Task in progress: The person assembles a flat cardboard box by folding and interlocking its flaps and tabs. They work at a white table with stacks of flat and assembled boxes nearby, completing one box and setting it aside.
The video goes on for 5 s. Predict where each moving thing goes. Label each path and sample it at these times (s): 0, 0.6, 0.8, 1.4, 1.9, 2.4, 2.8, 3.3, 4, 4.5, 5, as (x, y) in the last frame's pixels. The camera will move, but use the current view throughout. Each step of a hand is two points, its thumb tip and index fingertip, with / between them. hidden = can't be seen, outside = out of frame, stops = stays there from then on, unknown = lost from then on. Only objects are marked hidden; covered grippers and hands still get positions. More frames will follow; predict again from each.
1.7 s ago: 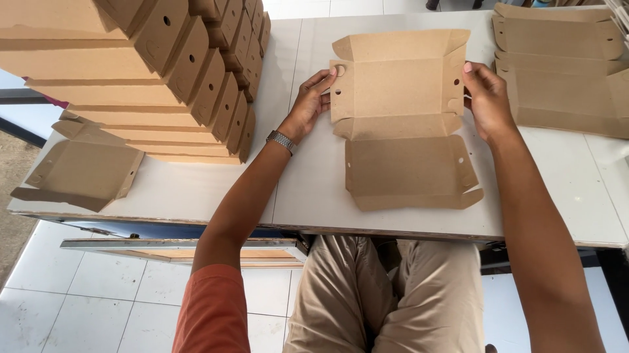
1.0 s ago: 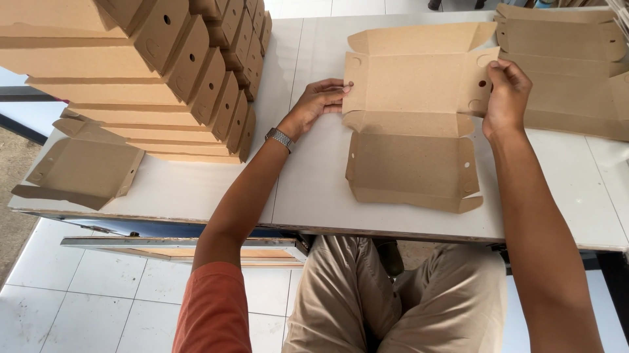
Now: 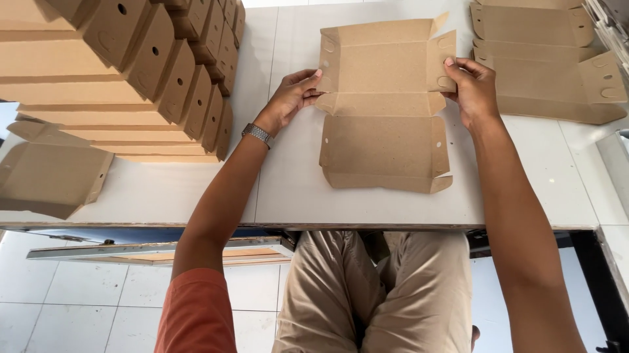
brown die-cut cardboard box: (383, 104) (384, 101) (380, 105) (379, 111) (381, 113) (379, 95) (381, 99) (379, 98) (376, 100) (363, 90) (353, 82)
left hand: (321, 73)/(324, 74) (321, 72)/(323, 69) (319, 74)/(322, 70) (314, 61)/(315, 68) (318, 68)/(321, 58) (323, 78)/(321, 75) (325, 75)/(328, 80) (322, 70)/(326, 71) (333, 99)/(329, 67) (326, 82)/(333, 75) (339, 102)/(343, 97)
right hand: (445, 59)/(445, 61) (444, 62)/(446, 68) (446, 73)/(448, 59) (459, 50)/(460, 57) (460, 48)/(461, 60) (438, 72)/(435, 70) (436, 73)/(433, 77) (442, 74)/(436, 76) (432, 81)/(437, 63) (422, 75)/(416, 78) (445, 58)/(432, 68)

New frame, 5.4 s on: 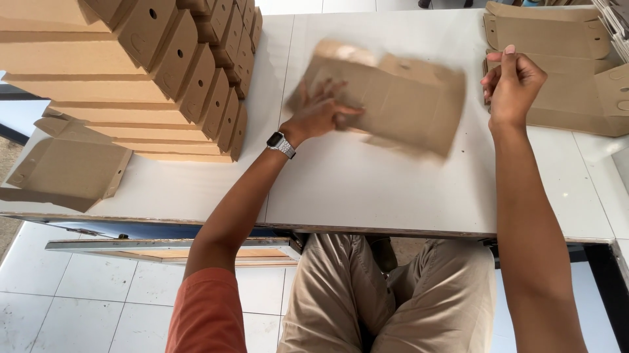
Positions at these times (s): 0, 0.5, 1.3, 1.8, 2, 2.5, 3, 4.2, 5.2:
brown die-cut cardboard box: (378, 100) (380, 155) (377, 144) (377, 143) (377, 142) (376, 148) (365, 98) stops
left hand: (338, 118)/(364, 113) (351, 133)/(366, 124) (324, 65)/(327, 68) (320, 67)/(323, 65) (319, 67)/(326, 66) (330, 84)/(327, 80) (305, 78)/(275, 51) (364, 134)/(396, 135) (401, 159)/(396, 159)
right hand: (510, 45)/(488, 63) (483, 53)/(466, 74) (438, 74)/(437, 85) (446, 72)/(440, 84) (447, 72)/(441, 85) (434, 82)/(437, 86) (456, 81)/(458, 79) (454, 75)/(459, 73) (464, 73)/(467, 73)

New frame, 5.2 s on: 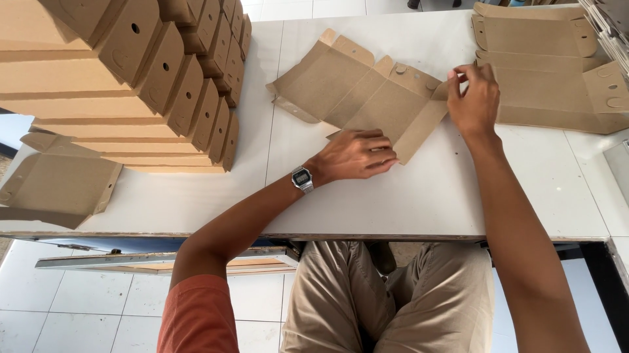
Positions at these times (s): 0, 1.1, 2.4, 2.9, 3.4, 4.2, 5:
brown die-cut cardboard box: (358, 98) (353, 91) (357, 73) (360, 116) (358, 135) (353, 125) (355, 127)
left hand: (396, 160)/(390, 160) (376, 135)/(375, 139) (334, 99)/(322, 108) (377, 141)/(375, 142) (383, 151)/(391, 128) (423, 77)/(412, 82) (407, 81)/(419, 72)
right hand: (454, 72)/(458, 72) (412, 90)/(412, 79) (415, 103)/(422, 91) (438, 89)/(440, 80) (438, 90)/(442, 68) (418, 100)/(411, 94) (431, 90)/(433, 66)

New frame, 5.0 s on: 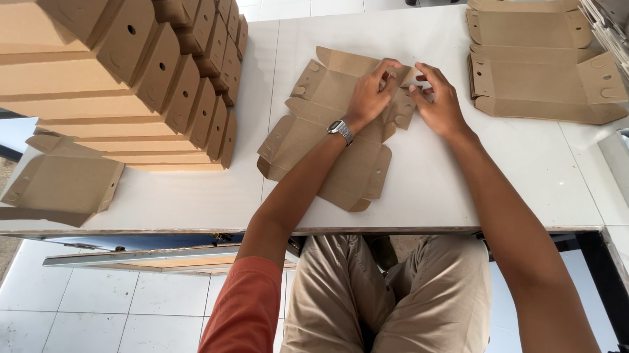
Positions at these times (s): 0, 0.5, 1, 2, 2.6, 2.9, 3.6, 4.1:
brown die-cut cardboard box: (340, 126) (339, 124) (336, 123) (354, 119) (354, 115) (352, 114) (351, 114) (355, 118)
left hand: (390, 79)/(401, 69) (403, 86)/(399, 88) (401, 85)/(400, 83) (422, 67)/(421, 69) (422, 67)/(419, 66) (421, 64)/(419, 65) (416, 66)/(417, 61) (419, 79)/(421, 71)
right hand: (413, 87)/(415, 63) (423, 80)/(409, 69) (417, 87)/(420, 91) (436, 73)/(435, 82) (427, 72)/(428, 80) (429, 70)/(434, 82) (424, 70)/(427, 75) (428, 70)/(430, 78)

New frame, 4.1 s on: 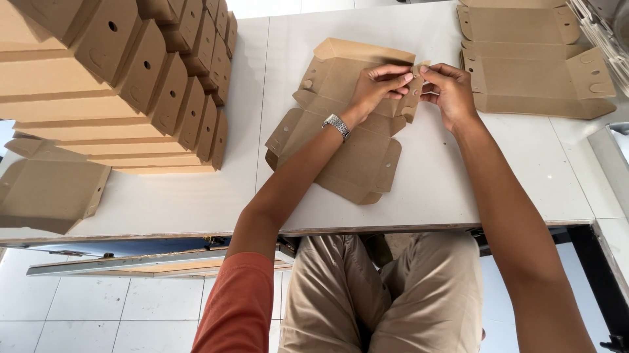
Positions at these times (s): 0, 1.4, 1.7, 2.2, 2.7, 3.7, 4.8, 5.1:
brown die-cut cardboard box: (347, 117) (343, 107) (338, 79) (360, 73) (357, 56) (376, 45) (380, 48) (376, 51)
left hand: (410, 77)/(412, 69) (431, 92)/(423, 74) (399, 97)/(415, 94) (412, 136)/(374, 124) (419, 102)/(402, 97) (401, 76)/(399, 79) (394, 82)/(401, 74) (395, 90)/(401, 84)
right hand: (419, 68)/(421, 76) (429, 59)/(419, 61) (443, 53)/(427, 78) (445, 60)/(463, 53) (430, 79)/(429, 76) (414, 75)/(413, 80) (407, 80)/(407, 85) (405, 88)/(403, 91)

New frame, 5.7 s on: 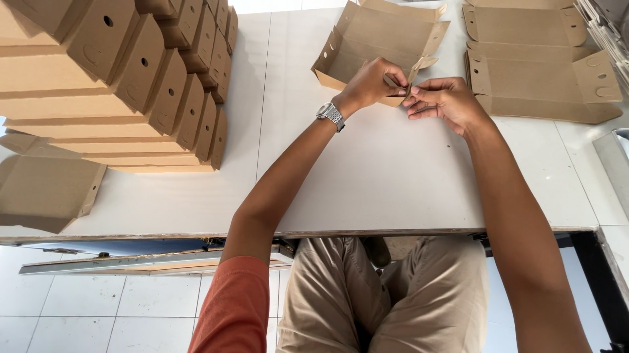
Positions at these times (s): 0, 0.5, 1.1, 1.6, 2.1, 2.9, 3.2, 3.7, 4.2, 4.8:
brown die-cut cardboard box: (379, 54) (379, 60) (389, 67) (385, 68) (382, 70) (377, 75) (374, 75) (366, 70) (355, 67) (356, 62)
left hand: (408, 92)/(405, 92) (364, 36)/(359, 23) (339, 64)/(349, 52) (344, 44)/(354, 52) (347, 54)/(346, 63) (321, 77)/(316, 61) (320, 82)/(311, 74) (335, 45)/(337, 39) (402, 83)/(391, 93) (399, 65)/(395, 73)
right hand: (410, 91)/(406, 95) (420, 70)/(437, 61) (433, 89)/(432, 64) (434, 87)/(432, 61) (426, 82)/(425, 64) (419, 80)/(430, 78) (415, 85)/(425, 86) (394, 86)/(399, 93) (387, 91)/(391, 92) (403, 73)/(403, 77)

